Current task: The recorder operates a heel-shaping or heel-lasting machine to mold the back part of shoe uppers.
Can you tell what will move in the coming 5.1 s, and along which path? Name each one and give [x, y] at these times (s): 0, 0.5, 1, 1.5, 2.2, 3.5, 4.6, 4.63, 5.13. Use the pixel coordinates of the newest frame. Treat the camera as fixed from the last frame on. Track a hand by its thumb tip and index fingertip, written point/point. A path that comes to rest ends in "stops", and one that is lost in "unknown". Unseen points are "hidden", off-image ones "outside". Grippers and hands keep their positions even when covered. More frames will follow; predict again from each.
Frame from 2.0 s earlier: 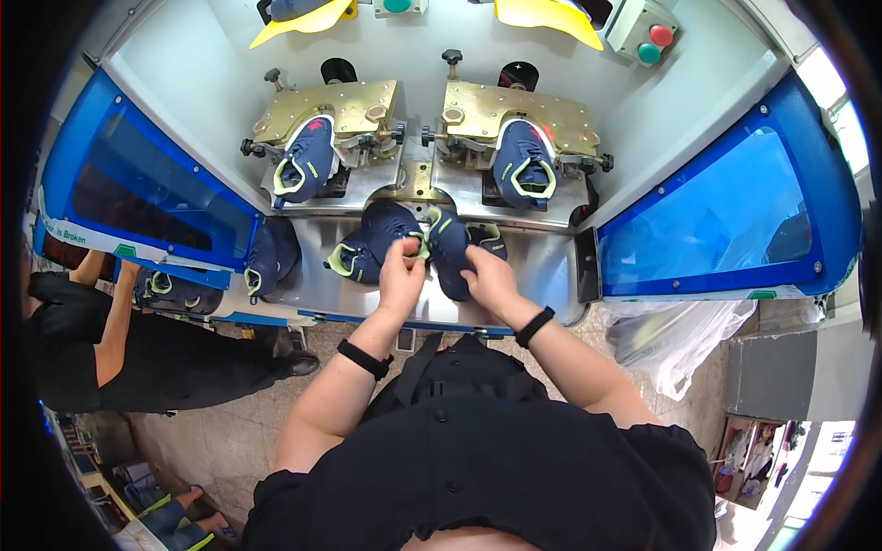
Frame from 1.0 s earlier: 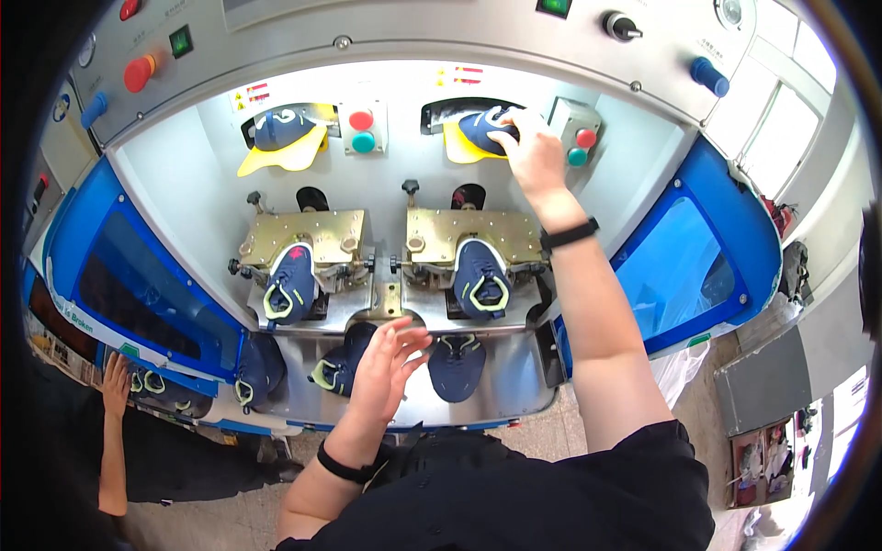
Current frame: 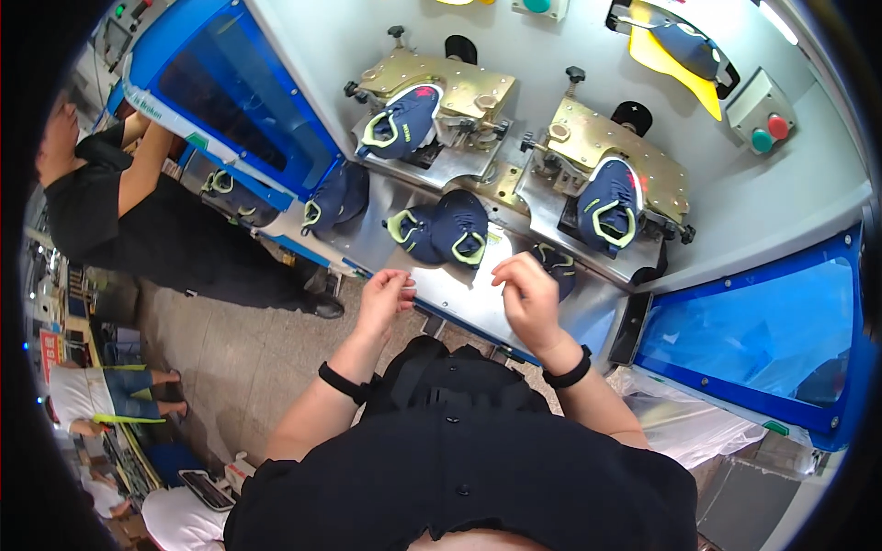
navy shoe upper with lime lining: hidden hidden hidden hidden [710, 303] [739, 489] [437, 253] [438, 254] [489, 224]
navy shoe upper with lime lining: hidden hidden hidden hidden [679, 333] outside [526, 271] [525, 273] [496, 294]
left hand: [401, 271]/[406, 273] [378, 207]/[365, 190] [382, 136]/[395, 144] [468, 269]/[477, 270] [646, 396]/[650, 387] [610, 486]/[675, 439] [434, 249]/[452, 257] [433, 251]/[452, 258] [486, 288]/[491, 272]
right hand: [516, 278]/[506, 277] [469, 271]/[473, 260] [433, 257]/[443, 264] [716, 414]/[719, 405] [700, 350]/[711, 345] [692, 545]/outside [570, 313]/[555, 297] [568, 314]/[553, 298] [500, 341]/[541, 289]

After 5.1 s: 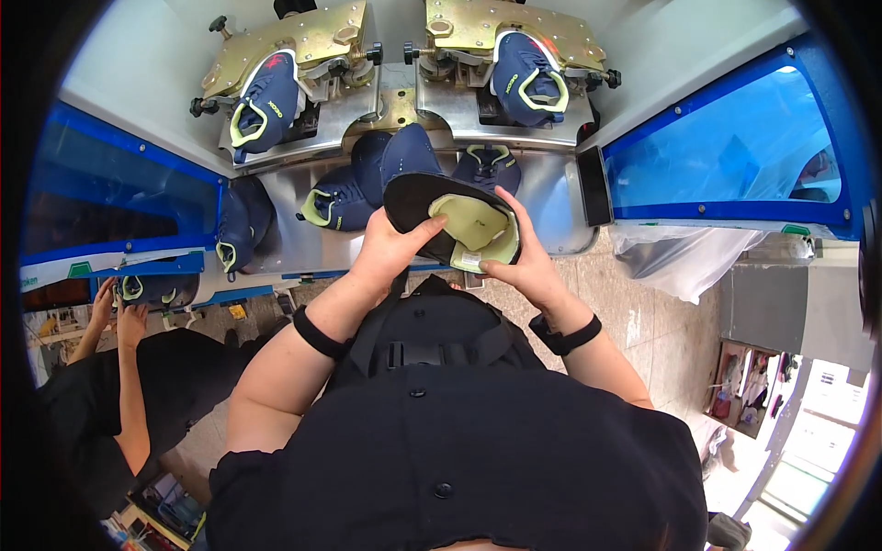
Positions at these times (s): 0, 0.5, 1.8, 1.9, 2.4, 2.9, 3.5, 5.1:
navy shoe upper with lime lining: [265, 103] [265, 103] [265, 103] [265, 103] [268, 99] [551, 215] hidden [544, 194]
navy shoe upper with lime lining: outside outside outside outside outside outside outside [253, 63]
navy shoe upper with lime lining: [409, 154] [406, 164] hidden hidden hidden [275, 293] [179, 262] [230, 203]
navy shoe upper with lime lining: [455, 220] [454, 224] [368, 221] [357, 218] [260, 265] [286, 231] [231, 241] [267, 145]
left hand: [443, 220]/[437, 201] [443, 215]/[436, 206] [340, 228]/[376, 213] [334, 226]/[359, 213] [213, 265]/[254, 239] [252, 220]/[292, 212] [205, 196]/[239, 169] [226, 146]/[268, 131]
right hand: [486, 265]/[497, 191] [491, 264]/[502, 188] [433, 286]/[394, 263] [419, 293]/[376, 268] [269, 150]/[274, 118] [542, 253]/[558, 245] outside [261, 133]/[243, 81]

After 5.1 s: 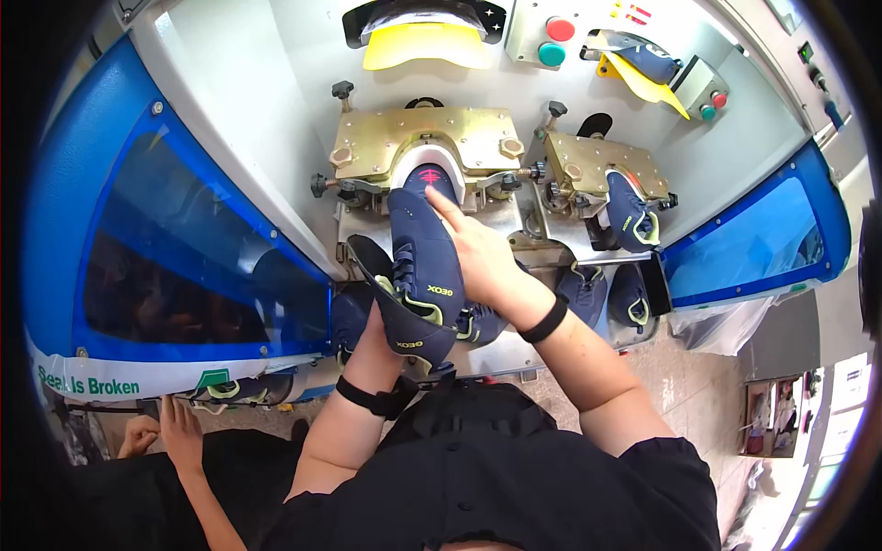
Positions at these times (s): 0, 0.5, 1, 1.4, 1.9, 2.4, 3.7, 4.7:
navy shoe upper with lime lining: [648, 62] [648, 62] [648, 62] [648, 62] [648, 62] [648, 62] [648, 62] [629, 65]
navy shoe upper with lime lining: [431, 185] [431, 186] [430, 219] stops
navy shoe upper with lime lining: [631, 211] [631, 211] [631, 211] [631, 211] [631, 211] [631, 211] [425, 337] [388, 325]
navy shoe upper with lime lining: [400, 317] [393, 320] [375, 298] [359, 277] [380, 283] [476, 303] [449, 435] [484, 413]
navy shoe upper with lime lining: [425, 262] [413, 264] [406, 296] [406, 129] [425, 21] stops
left hand: [394, 260]/[437, 251] [400, 260]/[430, 249] [357, 283]/[396, 264] [323, 291]/[357, 264] [339, 297]/[375, 274] [429, 275]/[460, 260] [438, 410]/[448, 403] [501, 365]/[520, 366]
right hand: [443, 256]/[432, 203] [455, 273]/[428, 207] [483, 357]/[461, 362] [490, 233]/[484, 214] [472, 65]/[479, 26] [579, 169]/[572, 158] [455, 360]/[440, 352] [651, 82]/[654, 71]

